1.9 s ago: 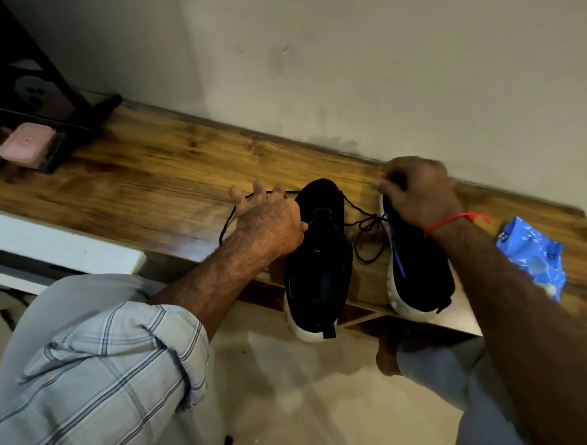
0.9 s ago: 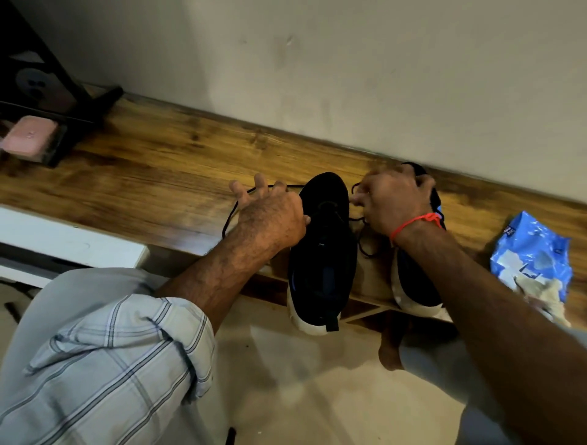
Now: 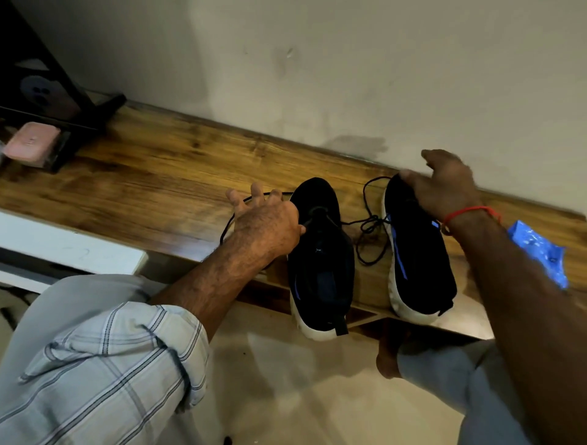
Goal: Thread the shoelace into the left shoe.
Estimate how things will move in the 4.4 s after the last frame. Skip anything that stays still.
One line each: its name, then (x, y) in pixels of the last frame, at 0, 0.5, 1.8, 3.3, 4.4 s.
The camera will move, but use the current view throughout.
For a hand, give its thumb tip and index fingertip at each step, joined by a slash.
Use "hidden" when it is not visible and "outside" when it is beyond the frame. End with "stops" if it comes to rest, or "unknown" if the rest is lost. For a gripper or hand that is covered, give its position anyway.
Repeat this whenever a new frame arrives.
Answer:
black shoelace: (341, 222) (318, 214) (328, 214) (303, 208) (323, 215)
left hand: (304, 228)/(291, 227) (302, 230)/(287, 229) (313, 216)/(319, 204) (291, 199)/(286, 195) (322, 222)/(309, 218)
right hand: (401, 170)/(417, 160) (326, 224)/(326, 219) (339, 226)/(342, 230) (349, 224)/(355, 238) (342, 223)/(345, 235)

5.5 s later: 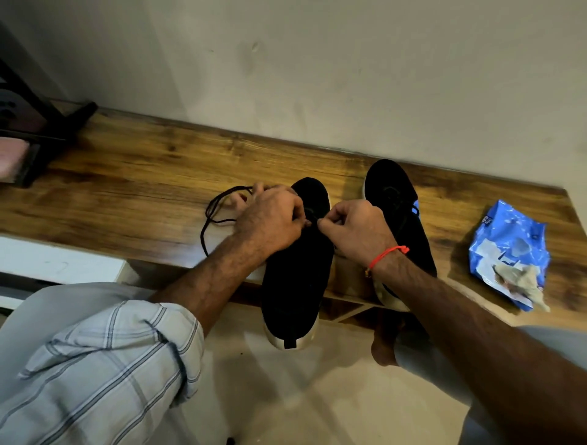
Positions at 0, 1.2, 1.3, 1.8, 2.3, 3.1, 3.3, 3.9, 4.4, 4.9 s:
black shoelace: (307, 218) (303, 210) (336, 205) (307, 208) (300, 211) (343, 195) (305, 212) (301, 214) (326, 211) (294, 212)
left hand: (310, 223)/(303, 221) (290, 224)/(281, 228) (290, 223)/(280, 230) (292, 224)/(283, 229) (292, 225)/(283, 229) (292, 226)/(279, 235) (295, 227)/(284, 233) (293, 228)/(279, 237) (289, 224)/(273, 235) (278, 218)/(266, 215)
right hand: (320, 219)/(324, 229) (313, 210)/(320, 213) (343, 197)/(346, 199) (315, 207)/(320, 211) (300, 223)/(309, 217) (363, 168)/(374, 165) (300, 224)/(309, 209) (300, 230)/(301, 225) (372, 163)/(378, 145) (310, 211)/(316, 209)

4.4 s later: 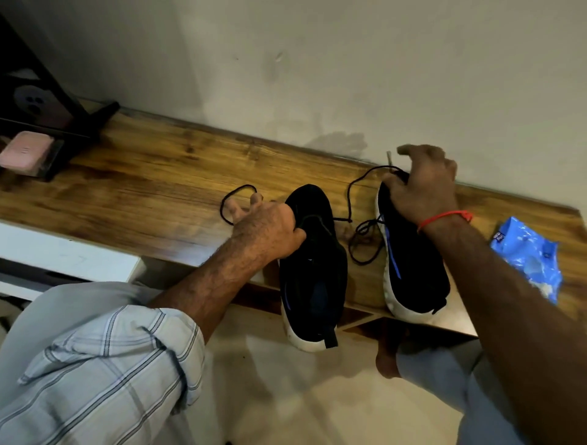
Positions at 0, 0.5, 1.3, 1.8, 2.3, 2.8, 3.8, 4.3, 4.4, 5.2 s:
black sneaker with white sole: (313, 268) (313, 267) (304, 266) (295, 264) (292, 261) (300, 263) (307, 255) (311, 247) stops
black shoelace: (339, 219) (307, 218) (300, 217) (304, 212) (334, 206) (298, 213) (305, 205) (284, 186) (284, 181) outside
left hand: (302, 230)/(286, 240) (292, 223)/(279, 220) (294, 222)/(294, 208) (281, 208)/(279, 212) (269, 213)/(272, 213) (266, 214)/(271, 213) (286, 205)/(285, 207) (235, 132)/(245, 137) (235, 103)/(250, 107) unknown
right hand: (387, 174)/(393, 157) (323, 218)/(329, 217) (312, 220)/(322, 214) (324, 218)/(329, 223) (410, 171)/(410, 170) (326, 226)/(314, 214) (324, 204)/(325, 205) (379, 148)/(378, 154) (394, 104)/(388, 110) unknown

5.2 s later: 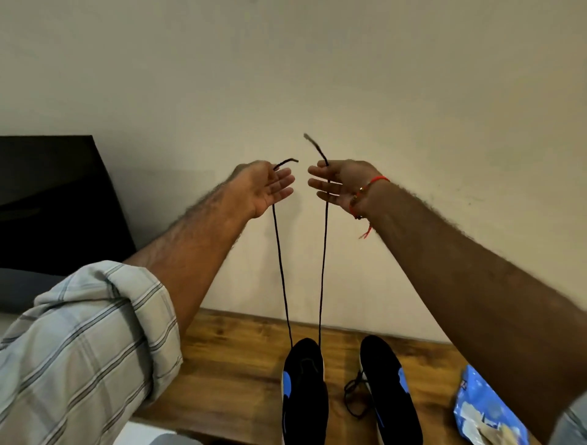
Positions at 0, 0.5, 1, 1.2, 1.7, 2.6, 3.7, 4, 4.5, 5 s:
black sneaker with white sole: (305, 401) (305, 401) (305, 401) (305, 401) (305, 401) (305, 401) (295, 378) stops
black shoelace: (283, 275) (295, 256) (298, 259) (292, 263) (246, 323) (322, 364) (298, 364) (299, 365) (297, 373) (289, 369)
left hand: (271, 179)/(283, 172) (297, 148)/(299, 154) (305, 152)/(307, 159) (299, 162)/(297, 164) (284, 229)/(289, 227) (260, 390)/(255, 382) (288, 375)/(294, 373) (290, 374)/(297, 372) (290, 368)/(297, 372) (283, 363)/(288, 363)
right hand: (323, 173)/(315, 166) (315, 143)/(307, 150) (322, 144)/(317, 160) (324, 155)/(320, 168) (324, 216)/(317, 215) (328, 347)/(318, 346) (302, 372)/(304, 371) (302, 373)/(303, 373) (302, 376)/(302, 374) (292, 371)/(294, 367)

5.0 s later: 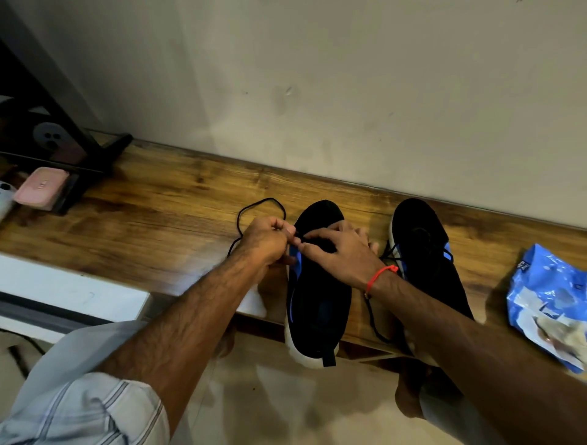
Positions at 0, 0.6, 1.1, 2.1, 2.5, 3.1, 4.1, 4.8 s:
black shoelace: (295, 237) (289, 235) (289, 237) (263, 235) (259, 248) (260, 242) (275, 244) (324, 218)
left hand: (287, 228)/(295, 229) (291, 239)/(286, 247) (301, 242)/(290, 248) (274, 198)/(277, 210) (255, 221)/(246, 249) (253, 206)/(248, 210) (311, 202)/(297, 183) (329, 218)/(333, 210)
right hand: (301, 241)/(303, 234) (305, 244)/(307, 235) (306, 243)/(309, 235) (311, 248)/(309, 236) (329, 223)/(318, 222) (347, 232)/(345, 228) (333, 218)/(335, 218) (338, 214)/(334, 223)

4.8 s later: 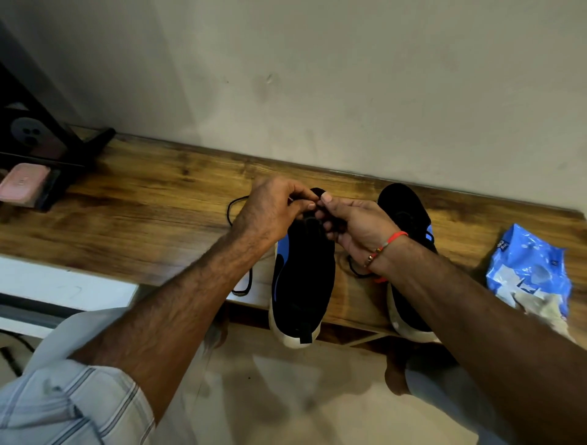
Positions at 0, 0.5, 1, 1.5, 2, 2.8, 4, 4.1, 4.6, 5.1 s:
black shoelace: (307, 204) (300, 216) (321, 231) (318, 228) (319, 228) (319, 227) (318, 228) stops
left hand: (312, 203)/(316, 195) (298, 206)/(301, 205) (322, 230)/(321, 233) (315, 232)/(308, 235) (317, 232)/(317, 233) (316, 227)/(315, 228) (317, 230)/(314, 232) (317, 231)/(315, 232) (312, 228)/(312, 229) (307, 231)/(313, 231)
right hand: (321, 199)/(317, 208) (317, 230)/(325, 226) (330, 229)/(321, 237) (332, 230)/(321, 234) (333, 233)/(323, 234) (333, 233)/(322, 231) (328, 230)/(324, 239) (329, 230)/(324, 239) (328, 231)/(321, 232) (313, 230)/(319, 225)

